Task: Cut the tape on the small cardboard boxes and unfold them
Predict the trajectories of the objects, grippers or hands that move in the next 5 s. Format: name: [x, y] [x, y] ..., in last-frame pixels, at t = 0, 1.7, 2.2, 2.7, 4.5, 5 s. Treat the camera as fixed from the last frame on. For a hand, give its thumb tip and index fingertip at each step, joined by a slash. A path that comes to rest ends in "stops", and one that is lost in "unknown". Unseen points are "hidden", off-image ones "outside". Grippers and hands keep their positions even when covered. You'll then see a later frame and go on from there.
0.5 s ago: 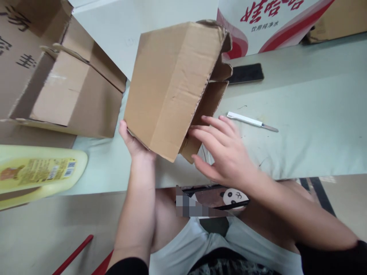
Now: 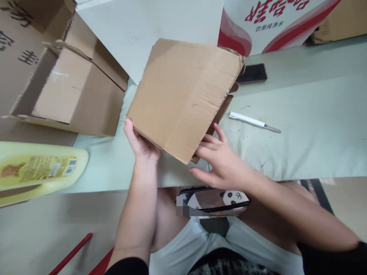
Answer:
small brown cardboard box: [183, 99] [189, 103] [206, 114] [240, 135] hidden hidden
right hand: [191, 169]/[187, 162] [278, 138]/[229, 108] unknown

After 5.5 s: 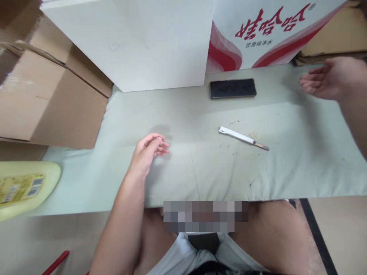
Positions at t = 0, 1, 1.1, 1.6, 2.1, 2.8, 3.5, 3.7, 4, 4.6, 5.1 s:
small brown cardboard box: [50, 103] [50, 103] [47, 104] [146, 127] [183, 146] [180, 145] [182, 142] stops
left hand: [164, 138]/[162, 141] outside/[42, 173] outside/[38, 176] outside/[32, 176] [112, 160]/[125, 145] [141, 157]/[116, 144] [141, 151]/[148, 141] [151, 158]/[149, 141] [157, 164]/[152, 142] [176, 166]/[175, 146] [187, 175]/[176, 145]

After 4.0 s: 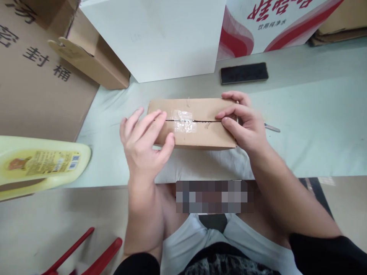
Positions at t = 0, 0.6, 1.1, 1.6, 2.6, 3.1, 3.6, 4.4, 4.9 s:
small brown cardboard box: [193, 124] [193, 123] [193, 122] [191, 123] [170, 105] [195, 118] [202, 125] stops
white utility knife: [269, 127] [269, 127] [269, 127] [269, 127] [269, 127] [269, 127] [269, 127] [269, 127] [255, 119]
left hand: [175, 136]/[172, 115] [191, 138]/[190, 121] [200, 148]/[191, 120] [200, 148]/[186, 116] [133, 123]/[154, 114] unknown
right hand: [221, 120]/[215, 120] [221, 120]/[216, 120] [222, 119]/[216, 119] [241, 105]/[231, 92] unknown

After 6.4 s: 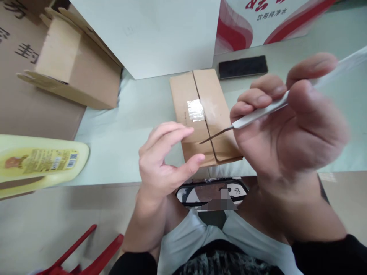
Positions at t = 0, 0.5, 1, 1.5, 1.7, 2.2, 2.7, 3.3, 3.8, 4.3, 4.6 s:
white utility knife: [290, 99] hidden [302, 94] [301, 105] [300, 117] [307, 107] hidden hidden [245, 125] [240, 126] [240, 127]
left hand: [205, 153]/[197, 134] [206, 149]/[212, 149] [170, 136]/[176, 143] [175, 138]/[178, 139] [187, 143]/[185, 143] [175, 136]/[183, 127] [195, 152]/[208, 130] [198, 154]/[210, 130] [198, 154]/[211, 130] [202, 154]/[212, 128] [202, 155]/[204, 126]
right hand: [288, 75]/[319, 80] [249, 100]/[296, 103] [329, 54]/[347, 74] [299, 68]/[321, 76] [307, 68]/[330, 72] outside/[351, 71] [266, 89]/[275, 99] [222, 111]/[223, 117] [220, 115]/[220, 115] [217, 117]/[216, 119] [218, 117]/[218, 121]

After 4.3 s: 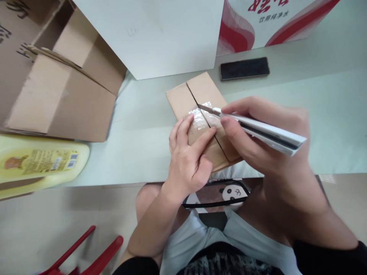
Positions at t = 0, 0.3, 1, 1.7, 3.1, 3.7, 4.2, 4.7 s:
small brown cardboard box: [204, 122] [205, 122] [204, 122] [204, 122] [208, 123] [208, 123] [212, 123] [212, 122]
white utility knife: [252, 128] [253, 129] [243, 133] [237, 137] [262, 144] [284, 157] [318, 105] [292, 98]
left hand: [206, 155]/[215, 129] [205, 156]/[208, 127] stops
right hand: [222, 118]/[221, 120] [223, 118]/[222, 122] [217, 122]/[218, 126] [212, 126]/[215, 128] [230, 131]/[229, 139] [240, 135]/[238, 150] outside/[302, 105] [273, 87]/[262, 97]

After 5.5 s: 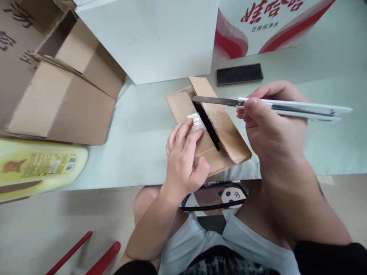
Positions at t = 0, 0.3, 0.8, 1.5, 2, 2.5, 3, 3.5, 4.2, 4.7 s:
small brown cardboard box: [207, 126] [207, 125] [207, 126] [207, 125] [207, 125] [207, 125] [207, 126] [206, 125] [177, 129] [183, 117]
white utility knife: [278, 107] [276, 106] [280, 104] [292, 107] [289, 113] [253, 104] [243, 101] [233, 117] stops
left hand: [203, 158]/[203, 132] [203, 158]/[203, 132] [203, 158]/[203, 132] [203, 157]/[203, 132] [204, 157]/[203, 132] [202, 157]/[203, 134] [202, 157]/[202, 134] [201, 156]/[199, 135] [155, 139]/[136, 125] [151, 126]/[146, 125]
right hand: [241, 98]/[249, 104] [263, 89]/[237, 101] [257, 93]/[245, 98] [272, 90]/[260, 103] [284, 93]/[260, 107] unknown

